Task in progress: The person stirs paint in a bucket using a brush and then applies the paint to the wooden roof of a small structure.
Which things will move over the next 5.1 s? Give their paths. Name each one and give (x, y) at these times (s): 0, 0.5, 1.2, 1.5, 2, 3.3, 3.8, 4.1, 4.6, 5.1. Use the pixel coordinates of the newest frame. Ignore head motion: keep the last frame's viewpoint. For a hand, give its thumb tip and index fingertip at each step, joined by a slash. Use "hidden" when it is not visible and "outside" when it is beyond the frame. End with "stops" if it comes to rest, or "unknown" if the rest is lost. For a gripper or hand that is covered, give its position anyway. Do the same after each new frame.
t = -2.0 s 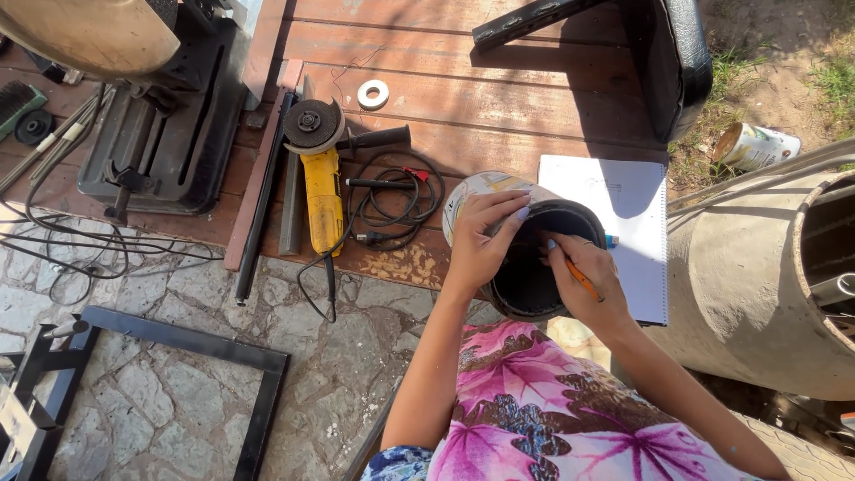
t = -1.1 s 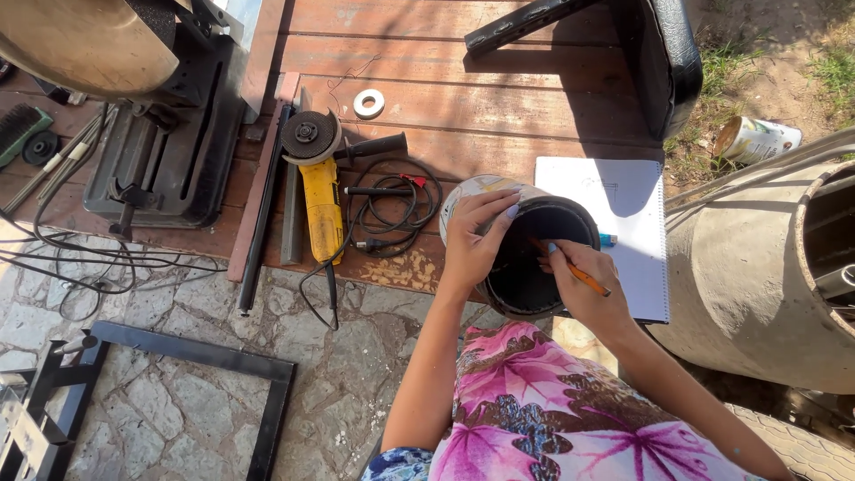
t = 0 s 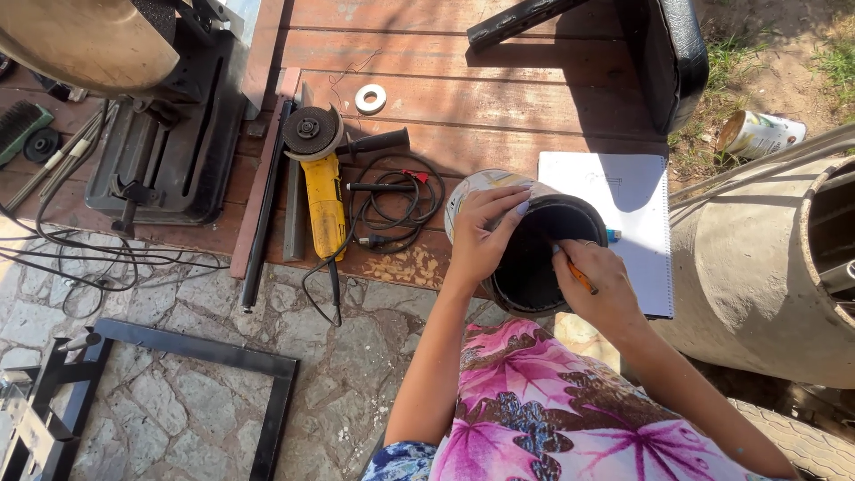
thin orange-handled paintbrush: (570, 267) (565, 252) (566, 260) (582, 254) (570, 255) (575, 251) (556, 266) (571, 262) stops
left hand: (522, 206)/(530, 191) (526, 207)/(533, 194) (527, 203)/(536, 189) (530, 205)/(537, 191) (524, 201)/(531, 186) (520, 200)/(528, 187) (519, 197)/(528, 183) (509, 191)/(521, 177) (518, 193)/(531, 179) (518, 194)/(530, 180)
right hand: (559, 248)/(550, 242) (534, 237)/(519, 236) (536, 250)/(522, 249) (567, 237)/(557, 233) (546, 230)/(534, 222) (553, 235)/(534, 233) (536, 244)/(525, 241) (559, 249)/(547, 247) stops

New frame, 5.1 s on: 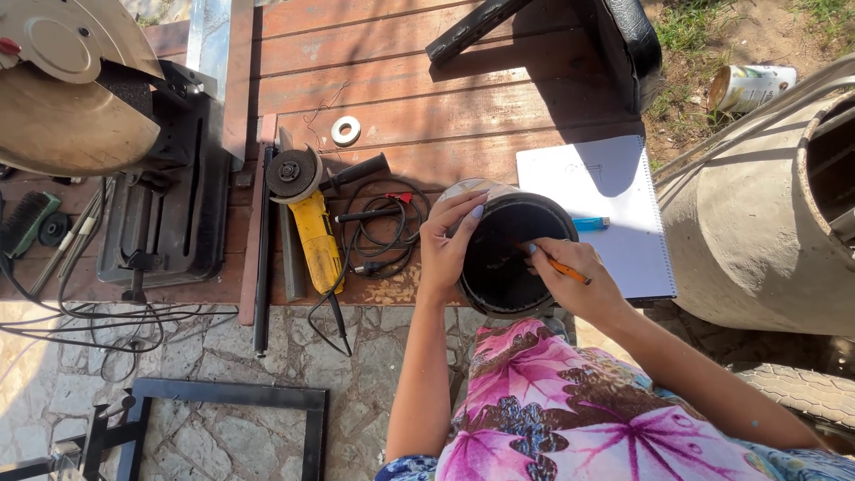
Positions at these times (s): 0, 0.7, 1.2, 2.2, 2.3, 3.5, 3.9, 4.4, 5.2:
thin orange-handled paintbrush: (549, 262) (525, 261) (530, 269) (542, 269) (550, 257) (528, 267) (533, 275) (524, 265) (525, 262)
right hand: (533, 251)/(522, 249) (503, 243)/(496, 242) (515, 263)/(507, 267) (524, 264)/(521, 272) (535, 249)/(528, 248) (510, 254)/(502, 248) (518, 270)/(513, 274) (502, 256)/(493, 252) (505, 255)/(498, 247)

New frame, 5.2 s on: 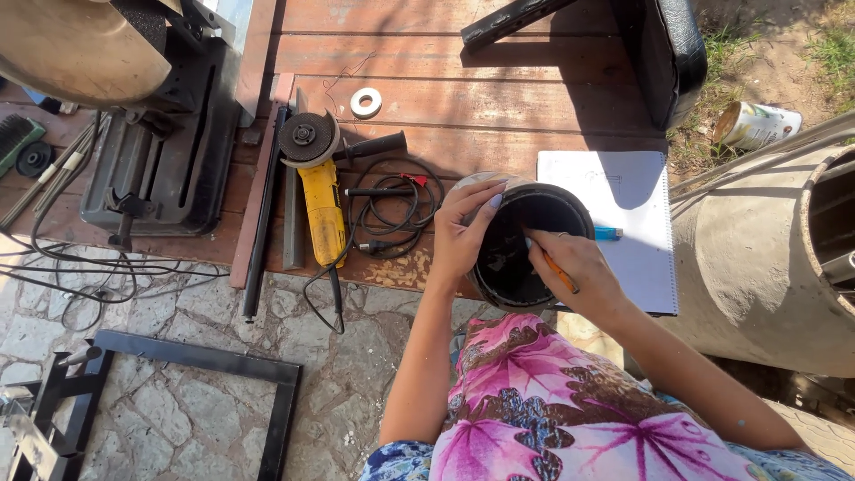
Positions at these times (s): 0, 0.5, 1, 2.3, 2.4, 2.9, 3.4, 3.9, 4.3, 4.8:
thin orange-handled paintbrush: (546, 258) (554, 265) (549, 261) (569, 282) (560, 293) (559, 289) (578, 272) (558, 280) (561, 297) (561, 298)
left hand: (496, 196)/(504, 181) (496, 200)/(503, 186) (500, 198)/(509, 184) (521, 211)/(526, 195) (519, 212)/(522, 195) (508, 222)/(512, 204) (508, 218)/(513, 202) (515, 218)/(520, 202) stops
right hand: (528, 248)/(520, 239) (542, 262)/(532, 262) (531, 248)/(522, 241) (558, 280)/(550, 277) (548, 288)/(542, 286) (550, 283)/(539, 276) (569, 262)/(559, 261) (539, 267)/(524, 268) (546, 292)/(533, 284) (549, 291)/(536, 285)

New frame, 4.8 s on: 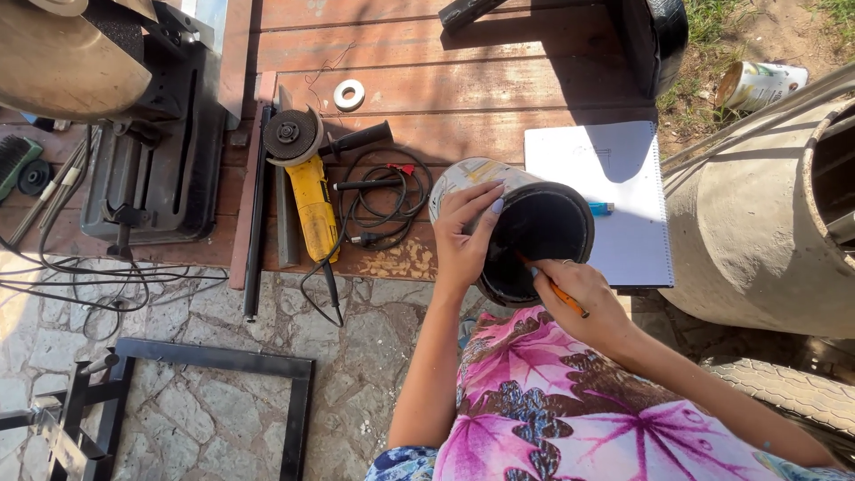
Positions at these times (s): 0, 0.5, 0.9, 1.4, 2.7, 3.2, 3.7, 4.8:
thin orange-handled paintbrush: (549, 283) (549, 275) (566, 262) (562, 265) (552, 279) (564, 273) (571, 268) (560, 266)
right hand: (537, 277)/(524, 272) (542, 273)/(531, 268) (559, 256)/(547, 255) (551, 257)/(540, 252) (537, 269)/(525, 271) (553, 259)/(540, 259) (563, 259)/(549, 258) (550, 254)/(534, 258)

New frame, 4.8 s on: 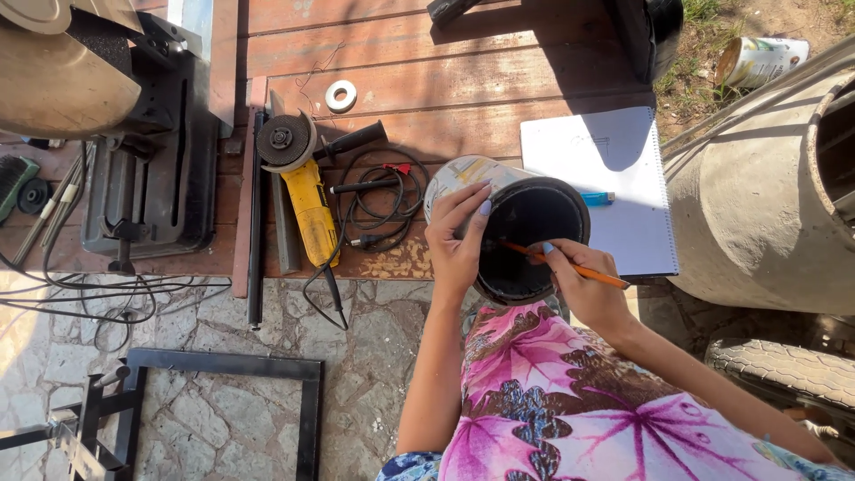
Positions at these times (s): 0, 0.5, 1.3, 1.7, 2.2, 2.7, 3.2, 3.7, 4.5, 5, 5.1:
thin orange-handled paintbrush: (560, 262) (543, 249) (545, 265) (560, 249) (573, 256) (560, 268) (581, 250) (563, 264) stops
left hand: (482, 202)/(488, 182) (491, 195)/(496, 176) (482, 194)/(488, 176) (489, 196)/(494, 177) (497, 196)/(501, 178) (498, 199)/(502, 181) (492, 199)/(498, 180) (505, 203)/(510, 185) (500, 195)/(505, 177) (505, 194)/(510, 176) (511, 196)/(515, 178)
right hand: (549, 250)/(533, 255) (526, 226)/(514, 223) (530, 258)/(517, 256) (542, 236)/(533, 230) (559, 248)/(544, 246) (540, 258)/(528, 257) (572, 239)/(556, 235) (546, 252)/(530, 249) (553, 252)/(533, 251) (551, 255)/(539, 252) (542, 253)/(533, 254)

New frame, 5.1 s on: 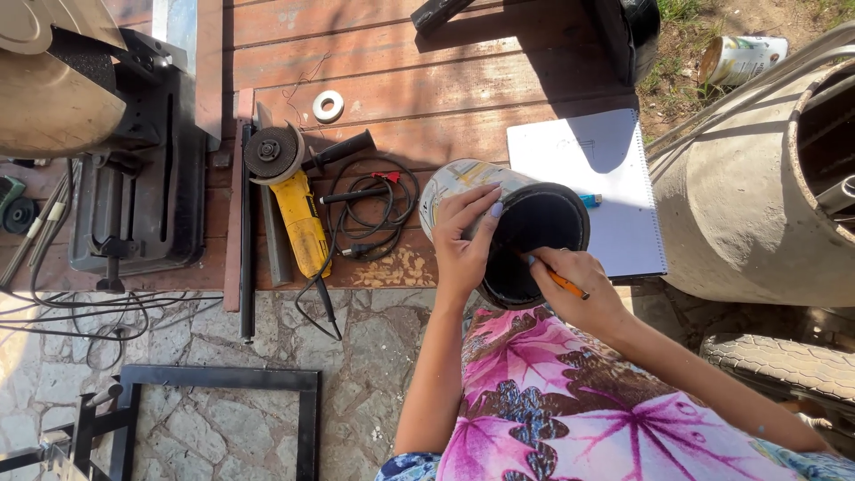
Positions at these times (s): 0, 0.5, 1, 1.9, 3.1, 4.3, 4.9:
white paint can with black interior: (512, 234) (508, 234) (505, 234) (503, 234) (498, 233) (495, 226) (466, 210)
thin orange-handled paintbrush: (549, 273) (544, 275) (543, 270) (540, 269) (575, 256) (702, 229) (608, 228)
left hand: (495, 206)/(499, 187) (488, 205)/(492, 187) (476, 203)/(479, 185) (478, 204)/(481, 187) (465, 201)/(470, 183) (448, 193)/(454, 176) (403, 190)/(408, 175)
right hand: (529, 261)/(520, 261) (535, 266)/(526, 263) (528, 261)/(511, 262) (528, 255)/(516, 253) (572, 247)/(554, 245) (742, 217)/(704, 220) (621, 239)/(598, 227)

